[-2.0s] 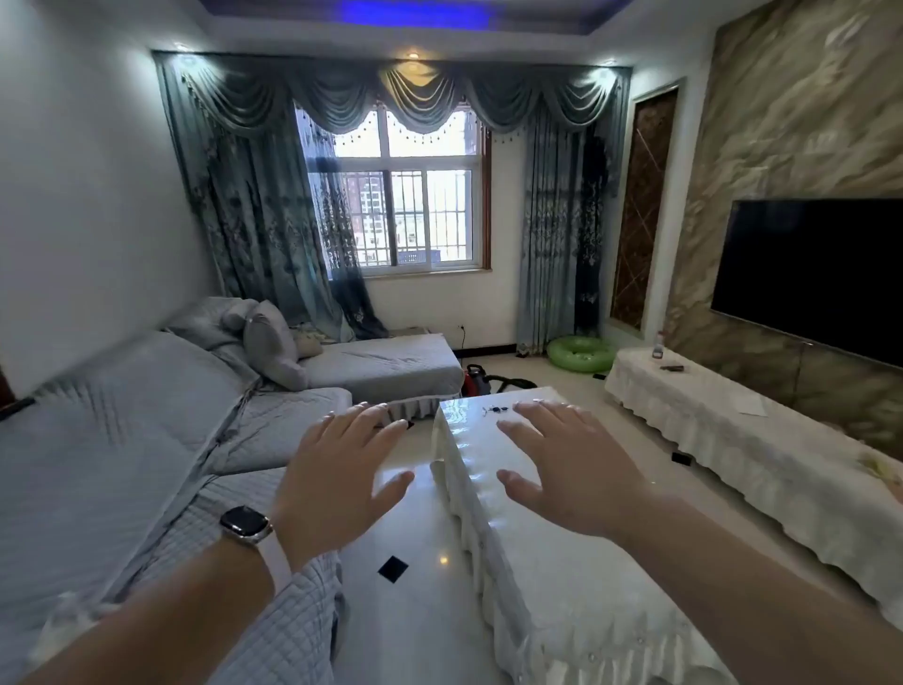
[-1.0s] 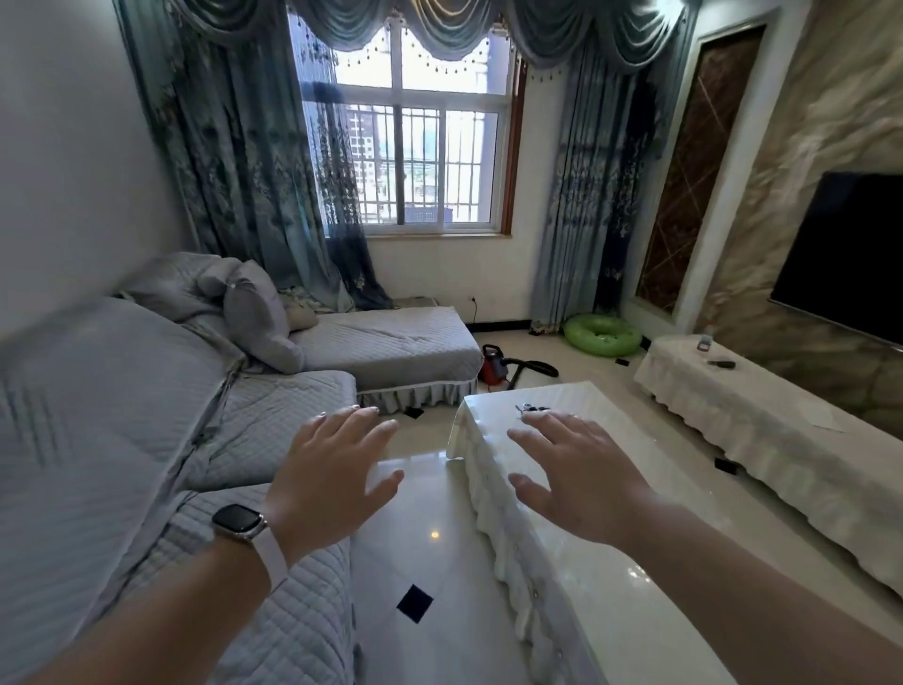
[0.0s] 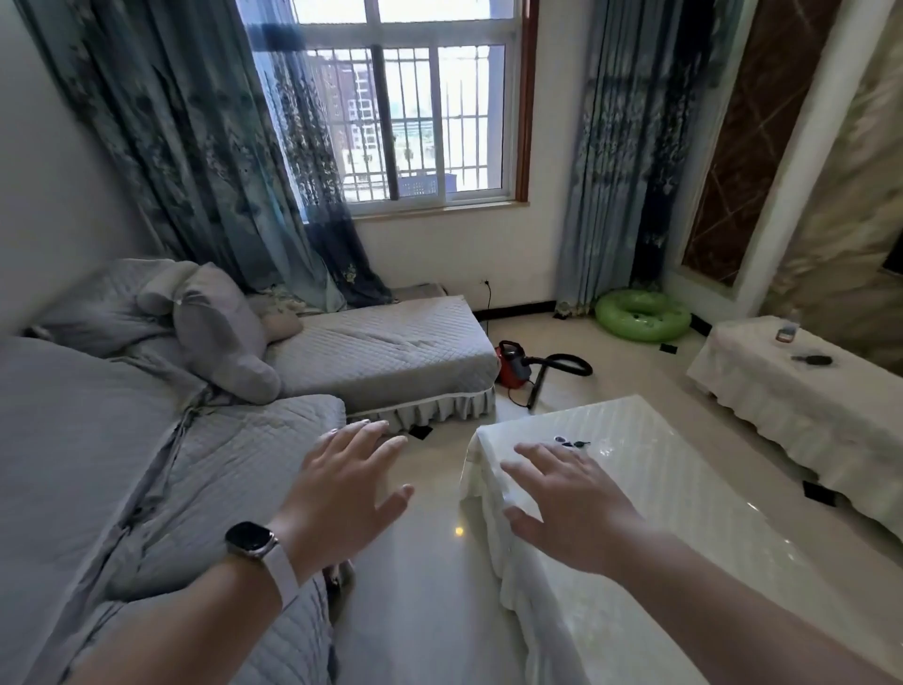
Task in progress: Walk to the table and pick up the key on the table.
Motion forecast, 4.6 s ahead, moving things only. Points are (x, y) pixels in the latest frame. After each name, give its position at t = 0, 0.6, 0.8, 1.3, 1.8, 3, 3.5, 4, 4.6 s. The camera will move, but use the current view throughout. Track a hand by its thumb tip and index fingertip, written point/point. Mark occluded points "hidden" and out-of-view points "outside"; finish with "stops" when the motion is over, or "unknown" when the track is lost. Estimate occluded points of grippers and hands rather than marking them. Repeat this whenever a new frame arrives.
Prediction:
left hand: (408, 489)/(396, 447) (371, 336)/(374, 321) (380, 320)/(383, 307) (430, 290)/(432, 280) (483, 269)/(488, 260) (557, 336)/(571, 340) (569, 398)/(578, 404) (570, 439)/(578, 441) (571, 443)/(571, 442)
right hand: (508, 508)/(508, 467) (430, 341)/(445, 330) (437, 322)/(452, 312) (469, 301)/(480, 298) (513, 278)/(525, 278) (559, 348)/(576, 355) (556, 415)/(568, 425) (546, 446)/(557, 454) (549, 450)/(550, 449)

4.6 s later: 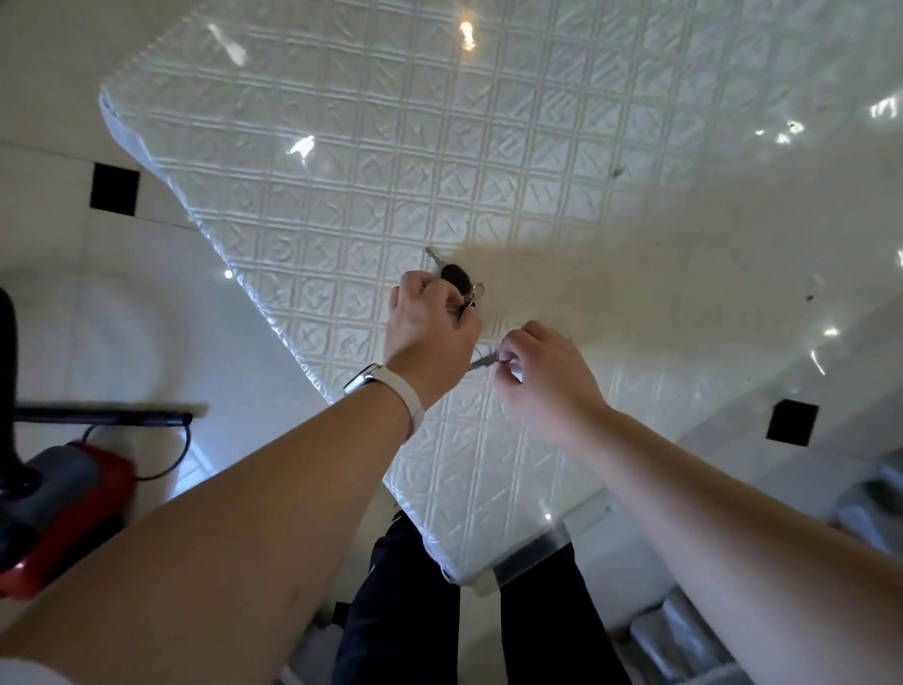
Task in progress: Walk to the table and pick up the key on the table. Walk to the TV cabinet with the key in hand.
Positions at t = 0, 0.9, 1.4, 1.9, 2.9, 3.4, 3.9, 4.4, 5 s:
bunch of keys with black heads: (460, 287) (635, 236) hidden hidden hidden hidden hidden hidden hidden
left hand: (468, 307)/(458, 308) (570, 109)/(584, 107) unknown
right hand: (504, 370)/(505, 367) (735, 285)/(794, 334) unknown

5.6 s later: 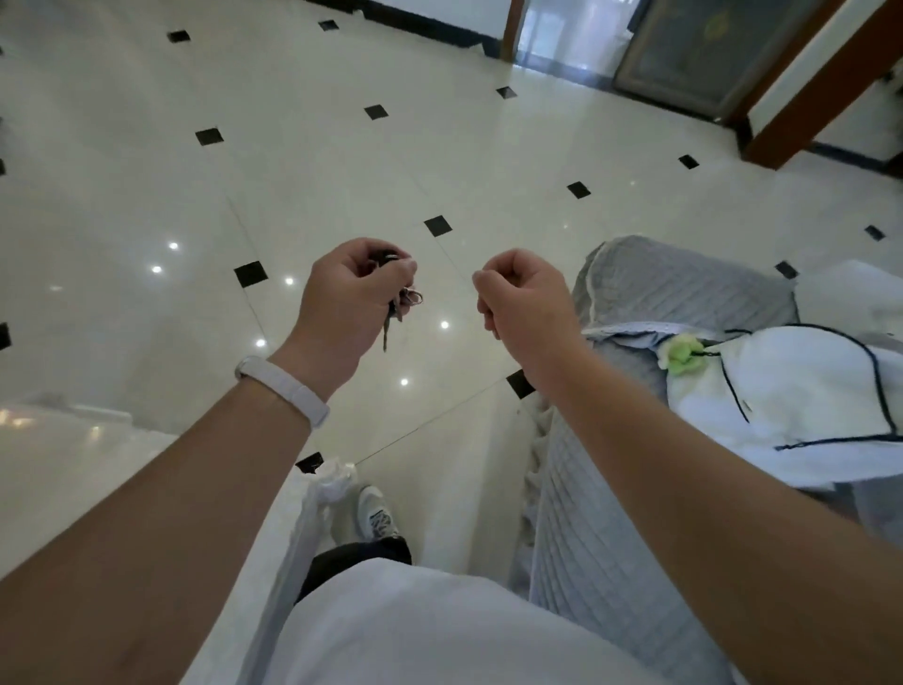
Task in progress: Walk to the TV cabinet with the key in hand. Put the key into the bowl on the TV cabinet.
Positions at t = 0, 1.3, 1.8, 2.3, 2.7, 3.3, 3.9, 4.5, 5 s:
bunch of keys with black heads: (397, 295) (184, 68) (41, 91) outside outside outside outside outside outside
left hand: (409, 267)/(406, 266) (177, 42)/(176, 37) (24, 66)/(22, 64) outside outside outside outside outside outside
right hand: (484, 283)/(482, 285) (236, 26)/(234, 24) (88, 39)/(86, 38) outside outside outside outside outside outside

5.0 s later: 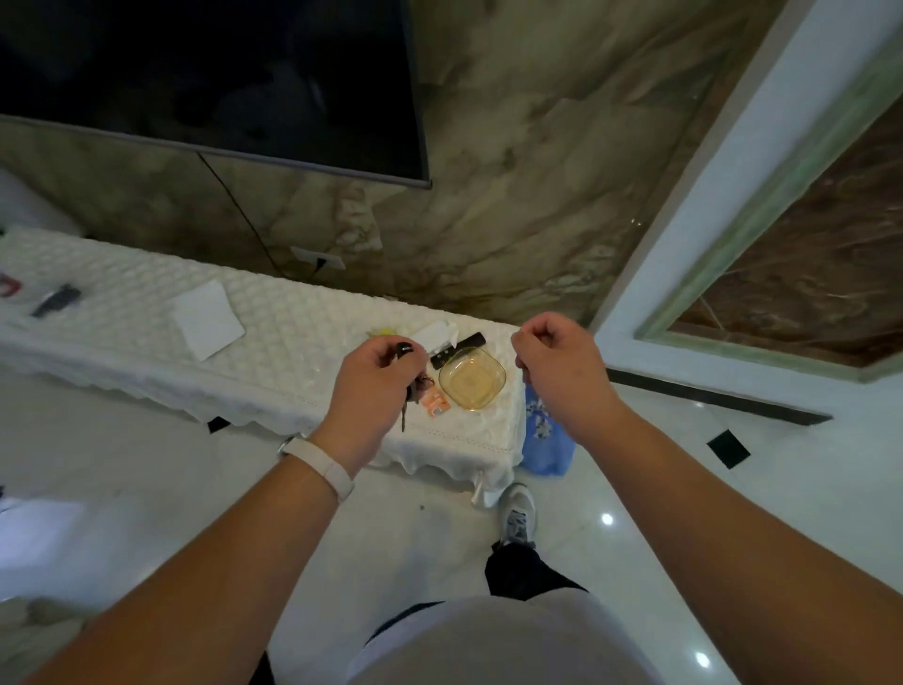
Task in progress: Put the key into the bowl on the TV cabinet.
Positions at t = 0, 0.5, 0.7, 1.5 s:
bunch of keys with black heads: (412, 381) (442, 323) (453, 334) (465, 374)
left hand: (419, 356)/(425, 356) (447, 307)/(450, 308) (457, 320)/(459, 323) (475, 374)/(466, 373)
right hand: (519, 334)/(516, 342) (511, 305)/(509, 308) (501, 314)/(500, 318) (484, 379)/(479, 373)

